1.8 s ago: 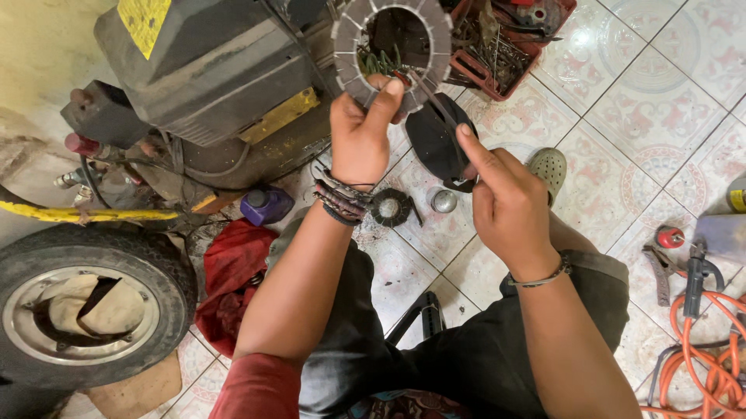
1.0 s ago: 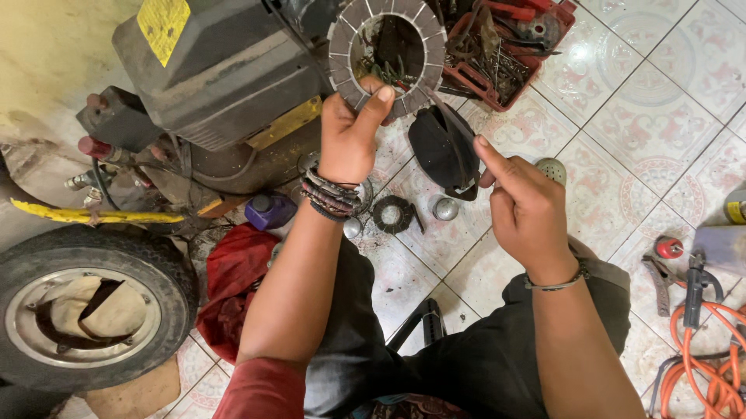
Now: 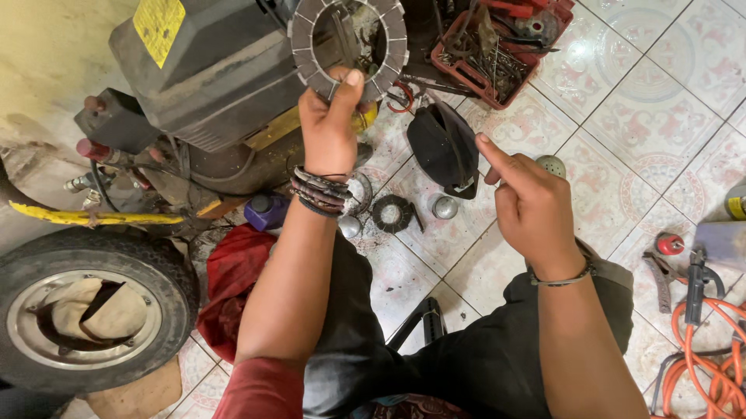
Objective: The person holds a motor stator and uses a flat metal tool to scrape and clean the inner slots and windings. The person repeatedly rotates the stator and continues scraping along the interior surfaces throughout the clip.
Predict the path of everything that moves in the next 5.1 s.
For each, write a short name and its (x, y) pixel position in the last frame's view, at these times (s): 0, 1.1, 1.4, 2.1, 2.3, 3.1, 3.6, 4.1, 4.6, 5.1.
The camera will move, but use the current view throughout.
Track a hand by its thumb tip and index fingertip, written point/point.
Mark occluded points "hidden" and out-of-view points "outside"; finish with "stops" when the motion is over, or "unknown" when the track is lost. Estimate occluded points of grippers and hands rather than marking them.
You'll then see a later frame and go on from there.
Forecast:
segmented metal ring (stator / clutch plate): (349, 41) (362, 47) (359, 47) (367, 57) (393, 65) (349, 48) (377, 59) (380, 62) (373, 42) (384, 51)
flat metal hacksaw blade: (464, 130) (441, 119) (440, 122) (440, 121) (445, 109) (442, 128) (444, 125) (446, 123) (455, 137) (460, 138)
left hand: (356, 76)/(362, 90) (380, 83)/(388, 101) (379, 82)/(388, 100) (388, 86)/(399, 105) (410, 105)/(417, 109) (370, 77)/(382, 88) (396, 92)/(405, 107) (399, 94)/(412, 99) (381, 79)/(383, 98) (389, 86)/(371, 121)
right hand: (515, 182)/(481, 141) (471, 178)/(450, 126) (472, 178)/(449, 131) (467, 181)/(446, 129) (471, 164)/(450, 116) (475, 186)/(452, 136) (474, 179)/(452, 131) (475, 177)/(449, 129) (490, 184)/(463, 141) (497, 184)/(471, 140)

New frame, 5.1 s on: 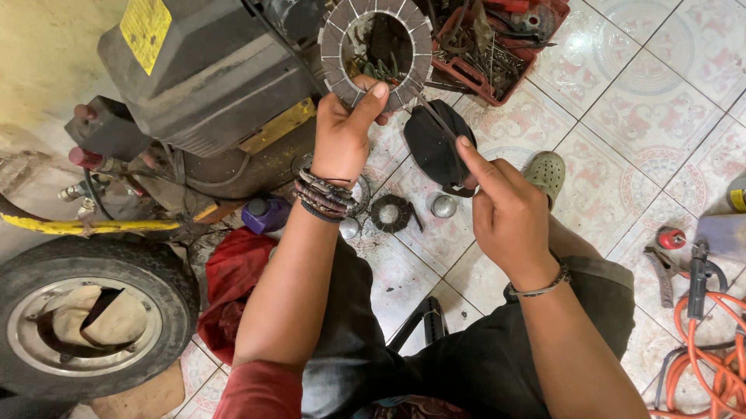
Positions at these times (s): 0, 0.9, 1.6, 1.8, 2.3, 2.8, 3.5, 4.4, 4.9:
segmented metal ring (stator / clutch plate): (375, 52) (373, 52) (388, 52) (403, 58) (455, 91) (470, 103) (467, 126) (394, 81) (401, 82)
flat metal hacksaw blade: (455, 140) (457, 141) (489, 121) (497, 110) (531, 120) (537, 126) (539, 133) (467, 138) (458, 136)
left hand: (382, 89)/(364, 124) (378, 88)/(386, 97) (393, 99)/(402, 100) (402, 106)/(412, 109) (462, 128)/(471, 126) (475, 145)/(484, 148) (473, 169)/(477, 157) (424, 119)/(425, 103) (427, 119)/(427, 103)
right hand: (493, 186)/(466, 142) (498, 188)/(463, 147) (497, 168)/(493, 120) (498, 163)/(506, 111) (510, 142)/(558, 92) (517, 137)/(567, 82) (520, 140)/(572, 86) (488, 182)/(473, 140) (483, 181)/(464, 137)

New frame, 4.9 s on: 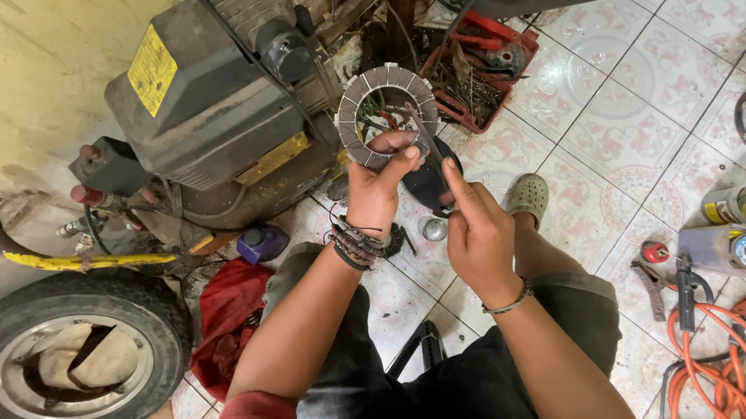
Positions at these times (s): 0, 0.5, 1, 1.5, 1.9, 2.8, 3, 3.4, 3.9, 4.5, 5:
segmented metal ring (stator / clutch plate): (387, 118) (378, 115) (370, 112) (372, 116) (373, 117) (379, 118) (384, 119) (374, 115) (378, 117) (380, 117) (398, 126)
left hand: (412, 149)/(412, 135) (408, 145)/(406, 131) (399, 142)/(399, 128) (404, 143)/(402, 129) (404, 143)/(402, 129) (408, 144)/(406, 132) (415, 148)/(412, 135) (405, 142)/(404, 129) (410, 145)/(409, 132) (411, 145)/(410, 133) (428, 153)/(425, 140)

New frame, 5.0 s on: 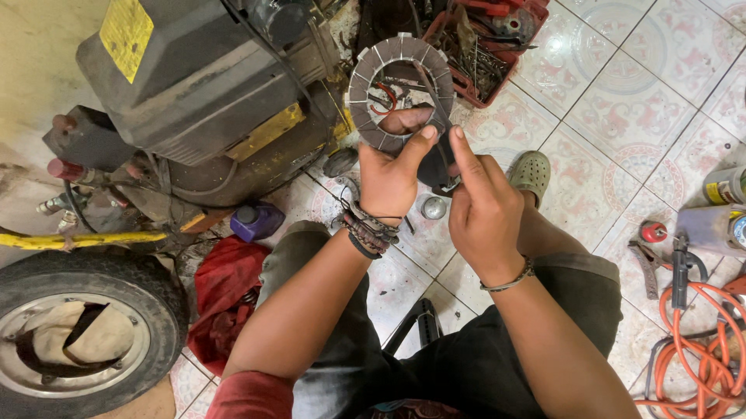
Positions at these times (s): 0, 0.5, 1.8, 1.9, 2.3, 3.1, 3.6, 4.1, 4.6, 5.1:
segmented metal ring (stator / clutch plate): (400, 95) (389, 91) (381, 88) (376, 85) (372, 85) (384, 89) (377, 88) (377, 89) (385, 96) (402, 107)
left hand: (433, 126)/(429, 112) (421, 122)/(420, 109) (413, 119)/(411, 108) (410, 117)/(406, 105) (407, 116)/(403, 106) (417, 122)/(416, 111) (413, 120)/(412, 111) (413, 119)/(412, 112) (417, 124)/(415, 116) (434, 136)/(433, 128)
right hand: (475, 176)/(456, 131) (472, 179)/(452, 133) (468, 176)/(446, 131) (467, 178)/(445, 134) (465, 180)/(442, 136) (466, 175)/(443, 133) (467, 179)/(443, 136) (466, 179)/(443, 134) (469, 179)/(445, 137) (474, 172)/(452, 130)

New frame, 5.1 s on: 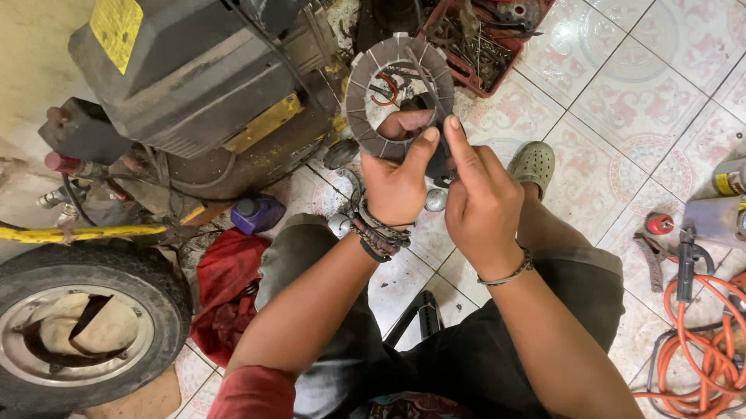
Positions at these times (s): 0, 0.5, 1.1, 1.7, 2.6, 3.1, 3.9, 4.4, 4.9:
segmented metal ring (stator / clutch plate): (400, 97) (375, 89) (379, 91) (378, 88) (377, 89) (376, 90) (395, 95) (383, 91) (382, 94)
flat metal hacksaw blade: (448, 122) (438, 128) (438, 126) (439, 127) (436, 124) (431, 122) (439, 115) (429, 113) (427, 115)
left hand: (433, 127)/(431, 119) (412, 116)/(410, 109) (412, 118)/(409, 108) (412, 115)/(415, 108) (414, 118)/(414, 111) (411, 118)/(408, 109) (426, 122)/(423, 111) (415, 119)/(411, 110) (415, 120)/(412, 111)
right hand: (473, 164)/(451, 120) (467, 175)/(442, 134) (466, 173)/(441, 130) (467, 173)/(441, 129) (463, 172)/(436, 127) (458, 168)/(432, 126) (467, 165)/(444, 120) (456, 160)/(432, 117) (454, 164)/(427, 116)

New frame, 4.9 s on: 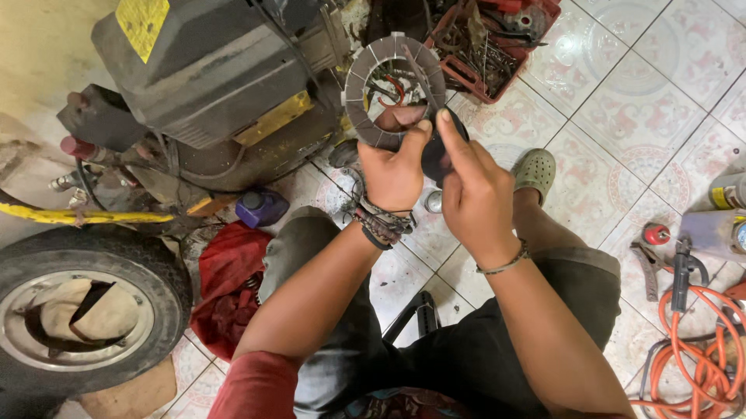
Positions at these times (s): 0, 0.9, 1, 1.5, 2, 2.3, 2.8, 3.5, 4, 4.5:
segmented metal ring (stator / clutch plate): (394, 92) (368, 59) (381, 66) (382, 66) (382, 69) (377, 70) (372, 70) (390, 85) (396, 88) (378, 83)
flat metal hacksaw blade: (437, 113) (468, 132) (472, 137) (465, 121) (456, 120) (447, 124) (447, 126) (443, 122) (444, 117) (434, 127)
left hand: (425, 118)/(422, 109) (402, 97)/(400, 88) (408, 102)/(404, 93) (408, 103)/(410, 93) (410, 101)/(409, 93) (409, 101)/(404, 93) (405, 99)/(401, 90) (422, 111)/(420, 104) (427, 115)/(421, 108) (411, 112)/(405, 104)
right hand: (461, 161)/(438, 114) (494, 175)/(473, 135) (497, 175)/(477, 138) (490, 163)/(469, 124) (482, 167)/(460, 121) (474, 173)/(451, 126) (475, 177)/(448, 128) (470, 171)/(446, 126) (468, 166)/(448, 122) (462, 173)/(438, 131)

